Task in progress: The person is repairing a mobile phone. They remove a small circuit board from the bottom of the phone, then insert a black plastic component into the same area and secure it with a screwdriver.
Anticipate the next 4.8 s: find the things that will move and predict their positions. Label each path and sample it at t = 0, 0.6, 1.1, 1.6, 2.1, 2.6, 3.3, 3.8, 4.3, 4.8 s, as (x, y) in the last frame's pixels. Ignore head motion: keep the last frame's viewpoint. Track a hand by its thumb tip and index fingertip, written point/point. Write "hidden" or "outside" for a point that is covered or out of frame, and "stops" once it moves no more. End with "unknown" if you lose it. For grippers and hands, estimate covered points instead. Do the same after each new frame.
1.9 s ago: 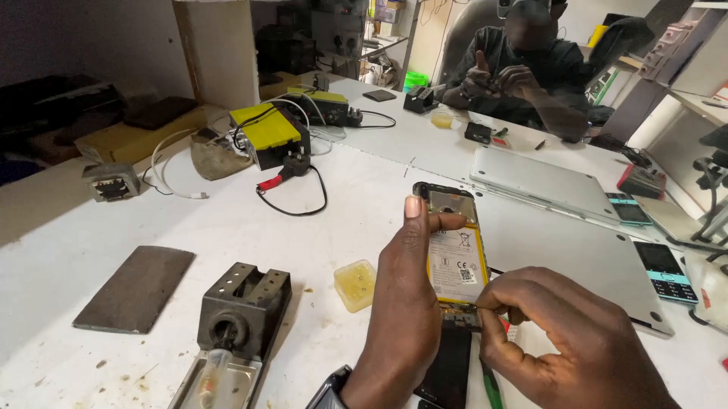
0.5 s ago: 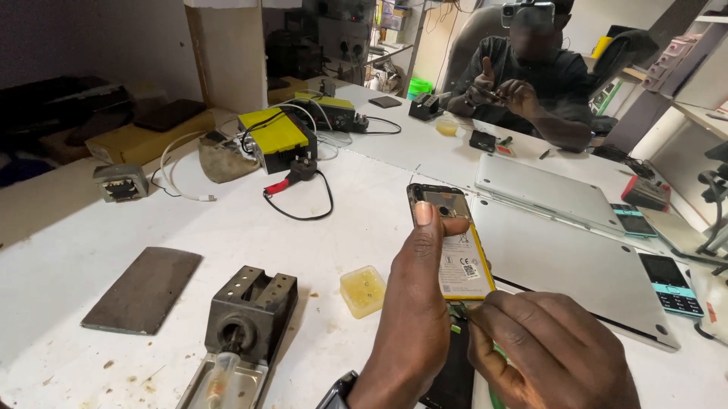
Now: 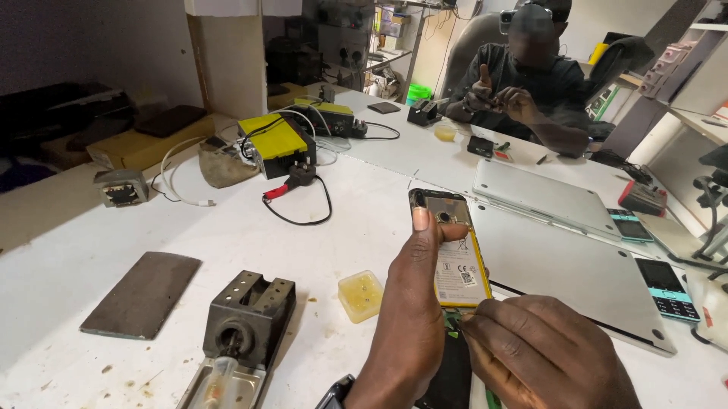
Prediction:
opened smartphone with yellow-edged battery: (452, 252) (451, 250) (456, 251) (466, 245) (470, 238) (476, 237) (485, 240) (481, 239) stops
small green circuit board: (455, 319) (453, 317) (450, 317) (471, 311) (482, 312) (485, 311) (490, 316) (488, 315) (486, 314) (482, 311)
left hand: (414, 216)/(472, 234) (417, 215)/(472, 234) (404, 211)/(469, 233) (454, 313)/(480, 225) (462, 317)/(482, 220) (486, 316)/(493, 216) (492, 321)/(504, 229) (500, 318)/(504, 228) (490, 316)/(501, 228) (486, 320)/(499, 229)
right hand: (467, 337)/(470, 320) (479, 339)/(469, 316) (479, 347)/(468, 319) (503, 324)/(485, 314) (522, 299)/(532, 264) (496, 309)/(512, 238) (502, 316)/(522, 236) (499, 315)/(518, 233) (496, 313)/(515, 233) (492, 312)/(515, 238)

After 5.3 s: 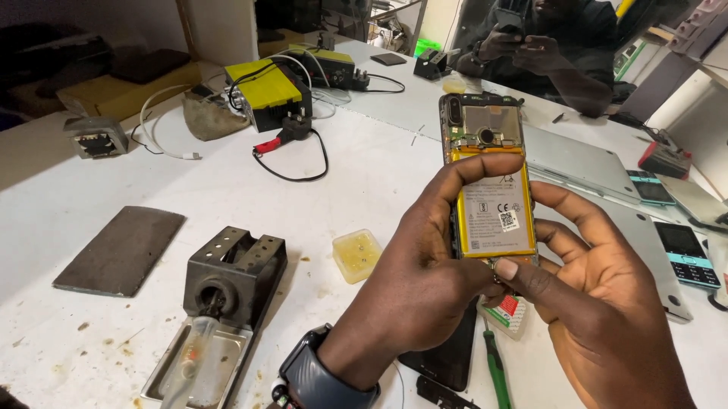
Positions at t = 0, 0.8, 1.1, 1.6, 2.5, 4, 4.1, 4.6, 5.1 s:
opened smartphone with yellow-edged battery: (489, 189) (498, 186) (501, 186) (500, 187) (492, 184) (484, 188) (488, 186) (465, 178) (464, 174)
small green circuit board: (494, 272) (494, 273) (497, 276) (496, 275) (494, 272) (543, 251) (541, 250) (537, 227) (543, 224)
left hand: (507, 273)/(521, 167) (497, 290)/(523, 167) (500, 292)/(527, 169) (504, 291)/(526, 170) (485, 292)/(511, 162) (539, 229)/(521, 241) (535, 229)/(522, 244) (520, 211)/(504, 230) (521, 209)/(509, 226)
right hand: (506, 269)/(528, 185) (510, 271)/(541, 183) (509, 271)/(544, 184) (509, 273)/(542, 186) (508, 291)/(514, 259) (568, 257)/(552, 260) (563, 254)/(549, 256) (528, 257)/(554, 238) (536, 239)/(546, 241)

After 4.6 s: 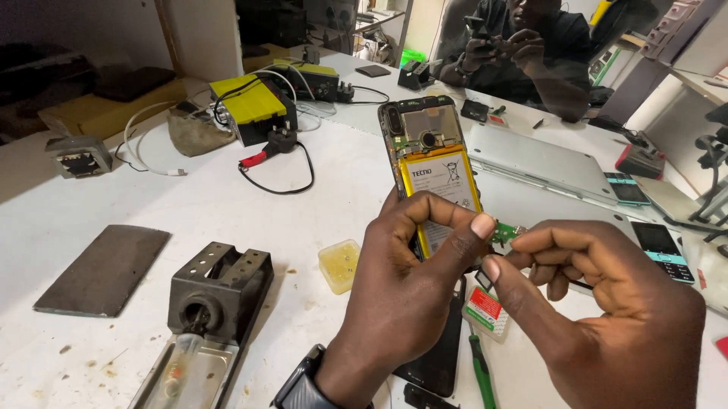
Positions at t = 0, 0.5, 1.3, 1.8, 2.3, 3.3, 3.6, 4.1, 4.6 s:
opened smartphone with yellow-edged battery: (435, 189) (433, 185) (438, 184) (438, 187) (433, 189) (446, 198) (447, 198) (443, 198) (440, 201)
small green circuit board: (504, 233) (510, 230) (516, 230) (513, 228) (510, 230) (511, 249) (508, 255) (503, 253) (502, 250)
right hand: (499, 261)/(521, 243) (505, 245)/(515, 245) (520, 242)/(511, 247) (514, 240)/(520, 237) (523, 247)/(506, 239) (529, 275)/(529, 233) (517, 282)/(532, 238) (521, 270)/(510, 235) (509, 269)/(508, 234)

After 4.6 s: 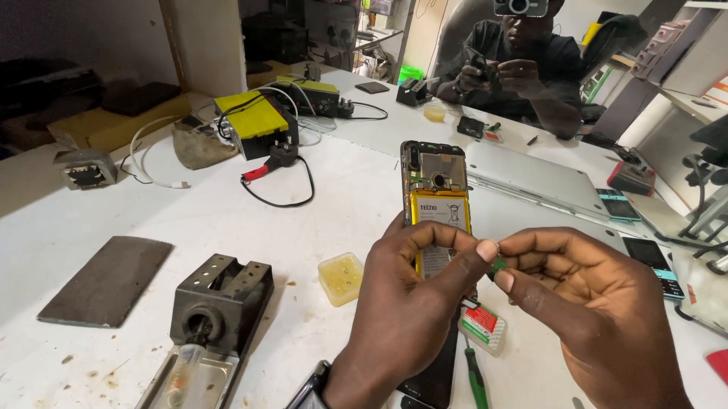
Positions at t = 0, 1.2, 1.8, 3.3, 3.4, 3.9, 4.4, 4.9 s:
opened smartphone with yellow-edged battery: (439, 217) (426, 239) (422, 239) (417, 235) (416, 234) (413, 228) (414, 228) (425, 226)
small green circuit board: (497, 265) (433, 306) (426, 301) (424, 301) (422, 299) (419, 300) (417, 298) (421, 292)
left hand: (492, 242)/(477, 257) (405, 192)/(451, 232) (403, 191)/(447, 231) (399, 187)/(442, 228) (399, 187)/(443, 226) (393, 186)/(436, 221) (395, 187)/(438, 222) (425, 245)/(445, 216)
right hand: (504, 283)/(503, 249) (446, 306)/(449, 296) (441, 303)/(440, 296) (448, 306)/(435, 297) (441, 309)/(429, 297) (434, 313)/(432, 308) (426, 310)/(427, 304) (437, 305)/(432, 300)

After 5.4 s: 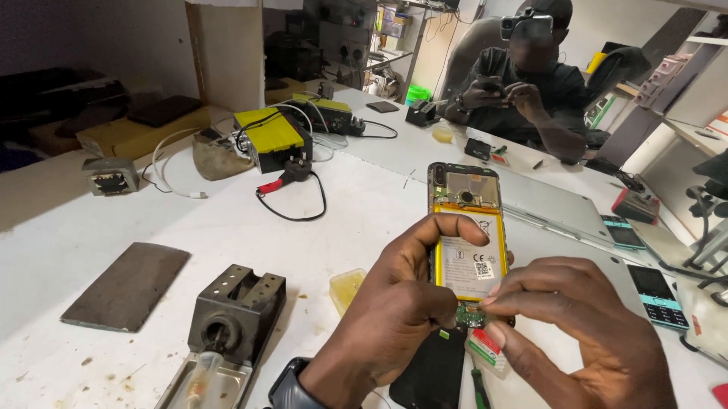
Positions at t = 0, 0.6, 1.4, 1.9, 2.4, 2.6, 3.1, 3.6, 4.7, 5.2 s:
small green circuit board: (469, 316) (471, 313) (491, 320) hidden hidden hidden hidden hidden (483, 330) (484, 332)
left hand: (449, 320)/(474, 244) (457, 320)/(469, 248) (484, 324)/(493, 259) (487, 318)/(491, 263) (491, 317)/(490, 263) (489, 317)/(492, 264) (487, 318)/(489, 263) (489, 321)/(487, 265) (496, 324)/(481, 267) (498, 319)/(482, 271)
right hand: (490, 330)/(487, 303) (488, 325)/(479, 294) (510, 307)/(510, 235) (495, 317)/(511, 229) stops

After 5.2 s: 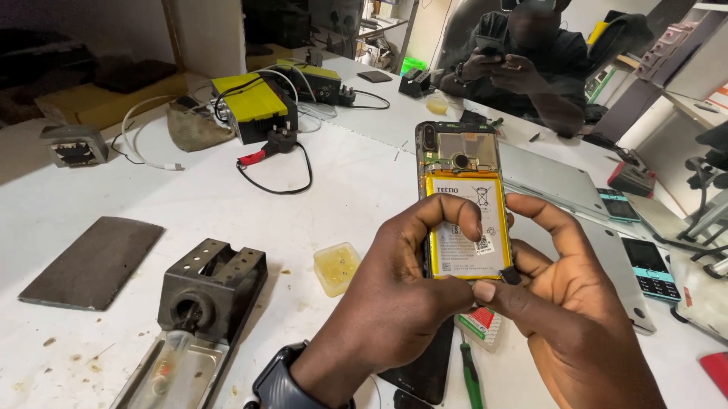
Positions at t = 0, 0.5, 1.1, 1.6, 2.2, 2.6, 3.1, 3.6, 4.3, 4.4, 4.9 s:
opened smartphone with yellow-edged battery: (463, 214) (464, 213) (465, 216) (465, 217) (470, 215) (468, 216) (474, 219) stops
left hand: (488, 290)/(472, 237) (476, 300)/(470, 240) (476, 298)/(472, 245) (476, 298)/(473, 245) (447, 311)/(477, 231) (451, 310)/(481, 236) (472, 300)/(489, 242) (470, 303)/(477, 250) (469, 307)/(474, 251) (466, 304)/(476, 253) (462, 303)/(471, 249)
right hand: (483, 288)/(508, 197) (475, 291)/(508, 194) (478, 294)/(515, 199) (477, 295)/(512, 200) (478, 293)/(510, 196) (476, 291)/(506, 199) (473, 293)/(513, 203) (476, 299)/(521, 200) (478, 304)/(521, 200) (480, 306)/(523, 203) (484, 295)/(518, 196)

